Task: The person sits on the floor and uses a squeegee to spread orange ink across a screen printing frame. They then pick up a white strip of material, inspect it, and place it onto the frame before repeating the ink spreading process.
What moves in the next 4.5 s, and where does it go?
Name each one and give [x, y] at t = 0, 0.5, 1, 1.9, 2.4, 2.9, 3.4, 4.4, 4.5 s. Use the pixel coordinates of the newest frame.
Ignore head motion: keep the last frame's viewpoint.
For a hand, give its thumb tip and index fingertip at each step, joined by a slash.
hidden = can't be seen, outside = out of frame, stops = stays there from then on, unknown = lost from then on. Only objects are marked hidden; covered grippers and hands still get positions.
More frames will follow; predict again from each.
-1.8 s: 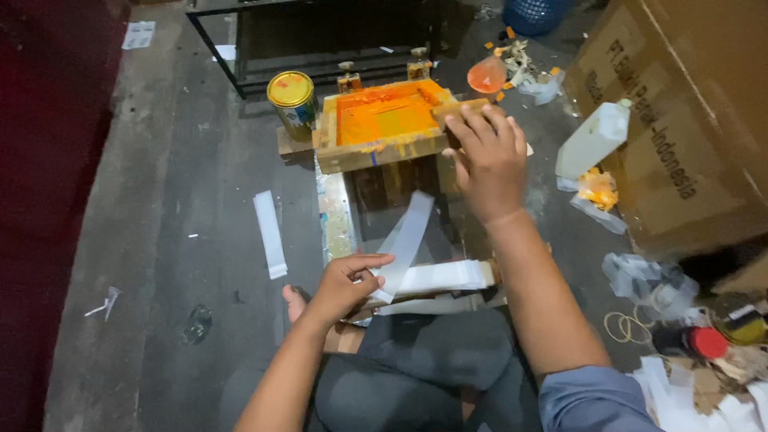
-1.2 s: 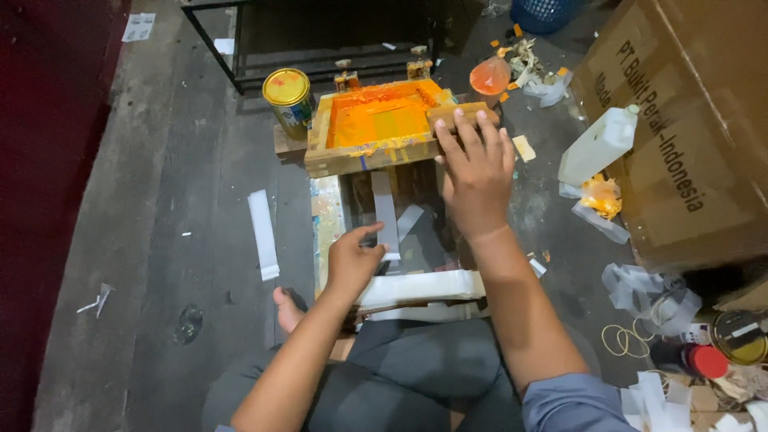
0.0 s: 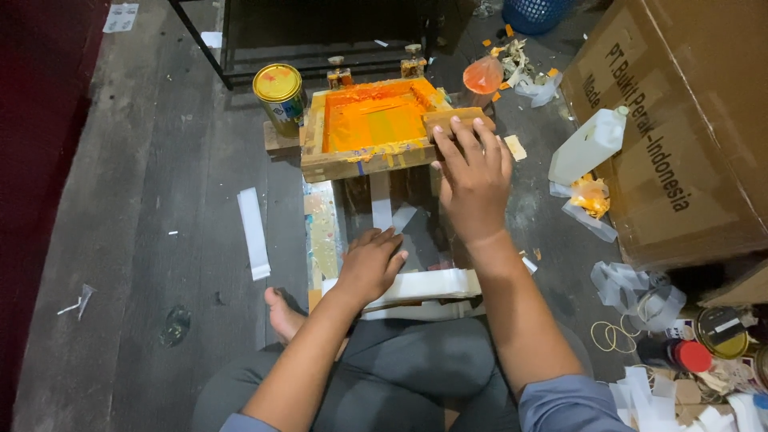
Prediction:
wooden screen printing frame with orange ink: [376, 125] [376, 126] [376, 127] [375, 128] [376, 129] [376, 133] [382, 149] [380, 163] [381, 164]
wooden squeegee: [457, 122] [455, 124] [456, 124] [455, 126] [455, 128] [453, 137] [450, 169] [447, 195] [447, 197]
left hand: [404, 253]/[401, 239] [407, 257]/[407, 243] [408, 257]/[408, 243] [362, 214]/[341, 204] [318, 202]/[302, 184] [318, 204]/[305, 189] [330, 216]/[318, 214] [331, 240]/[327, 236] [331, 243]/[326, 239]
right hand: [439, 162]/[435, 131] [438, 163]/[435, 131] [439, 164]/[435, 133] [438, 166]/[435, 135] [437, 167]/[435, 138] [438, 178]/[437, 146] [442, 201]/[438, 157] [439, 228]/[430, 180] [436, 229]/[429, 183]

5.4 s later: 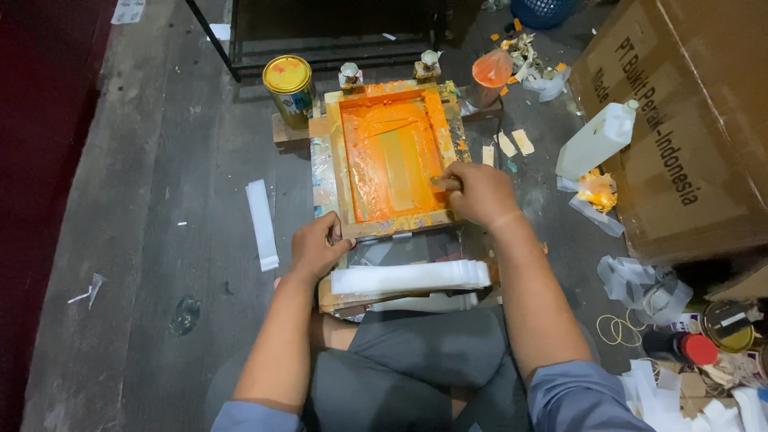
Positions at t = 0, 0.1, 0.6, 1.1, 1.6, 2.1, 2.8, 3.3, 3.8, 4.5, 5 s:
wooden squeegee: [454, 184] [452, 175] [407, 110] [398, 148] [410, 211] [401, 145] [404, 204] [392, 137] [397, 175] [396, 140] [401, 176]
left hand: [350, 243]/[336, 239] [349, 237]/[336, 238] [346, 220]/[335, 238] stops
right hand: [454, 194]/[447, 182] [459, 183]/[445, 170] [410, 119]/[397, 106] [390, 161]/[383, 149] [406, 217]/[392, 211] [405, 162]/[387, 143] [402, 217]/[388, 207] [392, 159]/[377, 142] [390, 191]/[382, 178] [390, 159]/[378, 140] [396, 188]/[385, 174]

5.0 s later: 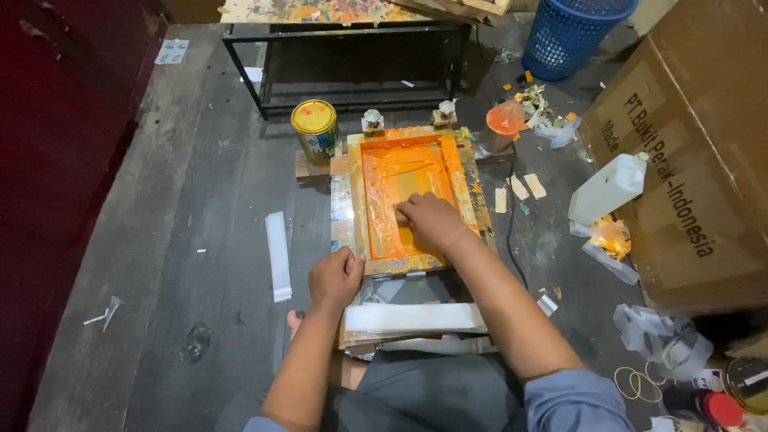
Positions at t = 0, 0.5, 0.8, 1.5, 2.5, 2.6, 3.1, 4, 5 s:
wooden squeegee: [418, 216] [425, 229] [415, 191] [423, 248] [420, 220] [423, 252] [416, 179] [420, 241] [426, 252]
right hand: [411, 227]/[401, 213] [423, 236]/[410, 226] [409, 205]/[397, 188] [423, 247]/[408, 245] [417, 233]/[405, 222] [427, 257]/[410, 250] [414, 197]/[399, 179] [422, 246]/[404, 239] [426, 267]/[410, 252]

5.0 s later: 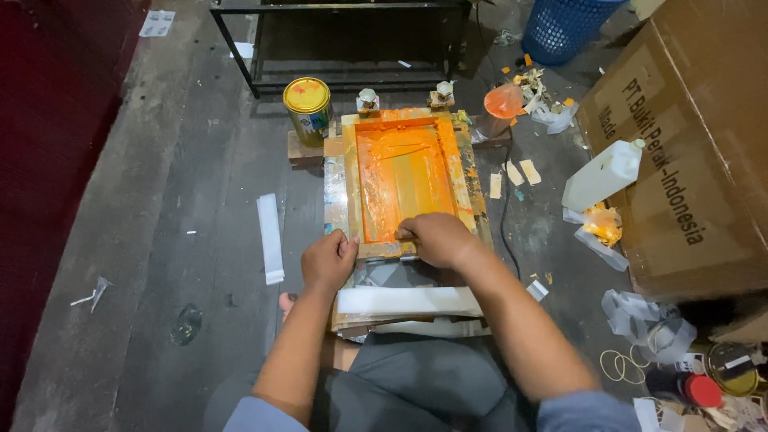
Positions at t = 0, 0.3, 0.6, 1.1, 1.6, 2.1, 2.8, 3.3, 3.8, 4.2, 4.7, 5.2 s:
wooden screen printing frame with orange ink: [404, 182] [405, 180] [409, 182] [410, 184] [408, 183] [409, 178] [411, 156] [413, 151] [411, 150] [412, 151] [411, 155] [410, 166]
wooden squeegee: [419, 234] [481, 225] [505, 203] [488, 223] [487, 224] [489, 214] [504, 172] stops
translucent white strip: hidden hidden hidden hidden hidden [435, 248] [435, 248] [415, 224] [411, 224] [415, 225] [420, 231] [419, 266]
left hand: [355, 240]/[341, 256] [356, 240]/[342, 256] [357, 240]/[342, 255] [356, 241]/[342, 257] [355, 241]/[343, 257] [358, 257]/[345, 250] [349, 241]/[335, 214] [357, 254]/[335, 203] [355, 255]/[334, 203] [352, 257]/[335, 206] [346, 254]/[336, 212] [348, 245]/[335, 220]
right hand: [419, 249]/[403, 234] [485, 241]/[461, 214] [485, 218]/[469, 193] [463, 246]/[450, 220] [450, 258]/[452, 216] [454, 245]/[455, 222] [458, 211]/[467, 206] [413, 259]/[408, 237] [409, 259]/[406, 249] [410, 251]/[411, 253] [426, 249]/[416, 245] [441, 259]/[434, 259]

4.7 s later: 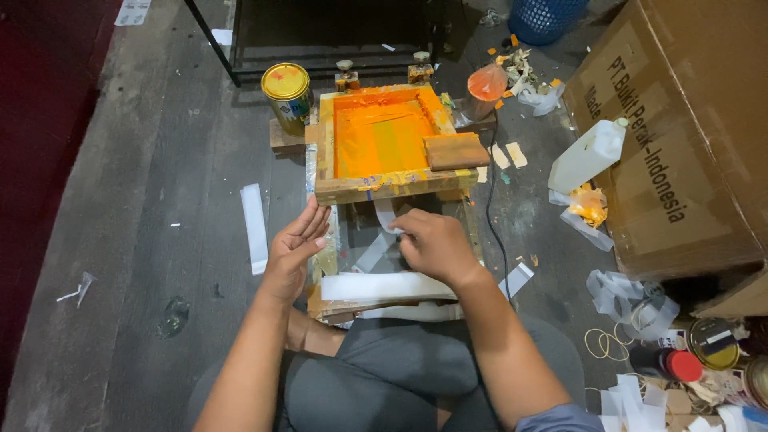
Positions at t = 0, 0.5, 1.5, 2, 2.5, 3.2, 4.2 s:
wooden screen printing frame with orange ink: [388, 140] [388, 151] [385, 170] stops
translucent white strip: [386, 215] [382, 250] [389, 256] [374, 241] [350, 228] [347, 224] [338, 215]
left hand: [326, 242]/[315, 201] [329, 233]/[315, 208] [335, 250]/[328, 233] [326, 248]/[323, 217] [381, 248]/[379, 225] [361, 234]/[357, 231] [305, 214]/[302, 220]
right hand: [405, 235]/[395, 231] [419, 244]/[412, 244] [426, 239]/[422, 235] [432, 224]/[436, 217] [384, 231]/[386, 224] [381, 232]/[384, 224] [393, 224]/[395, 216]

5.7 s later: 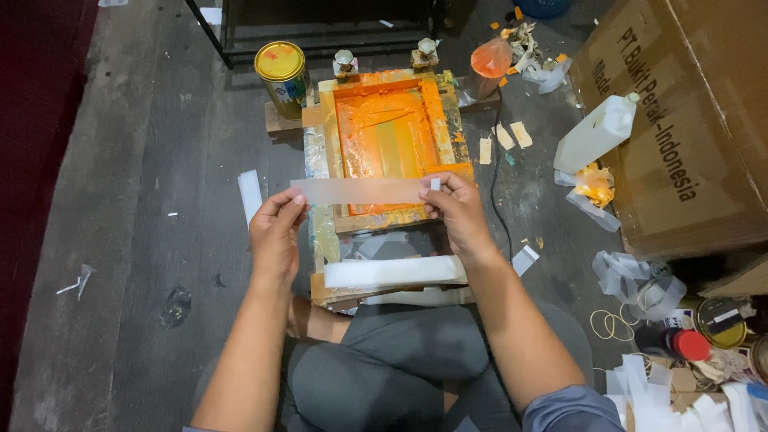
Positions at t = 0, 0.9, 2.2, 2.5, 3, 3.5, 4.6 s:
translucent white strip: [364, 191] [365, 190] [356, 198] [352, 199] [338, 206] [335, 215] [335, 201]
left hand: [303, 199]/[298, 193] [299, 201]/[299, 191] [298, 200]/[282, 184] [288, 197]/[284, 177] [349, 217]/[339, 188] [379, 231]/[368, 202] [338, 207]/[328, 200]
right hand: [420, 191]/[422, 183] [425, 193]/[420, 180] [418, 197]/[419, 183] [415, 197]/[416, 184] [401, 208]/[402, 194] [383, 221]/[385, 207] [394, 210]/[397, 197]

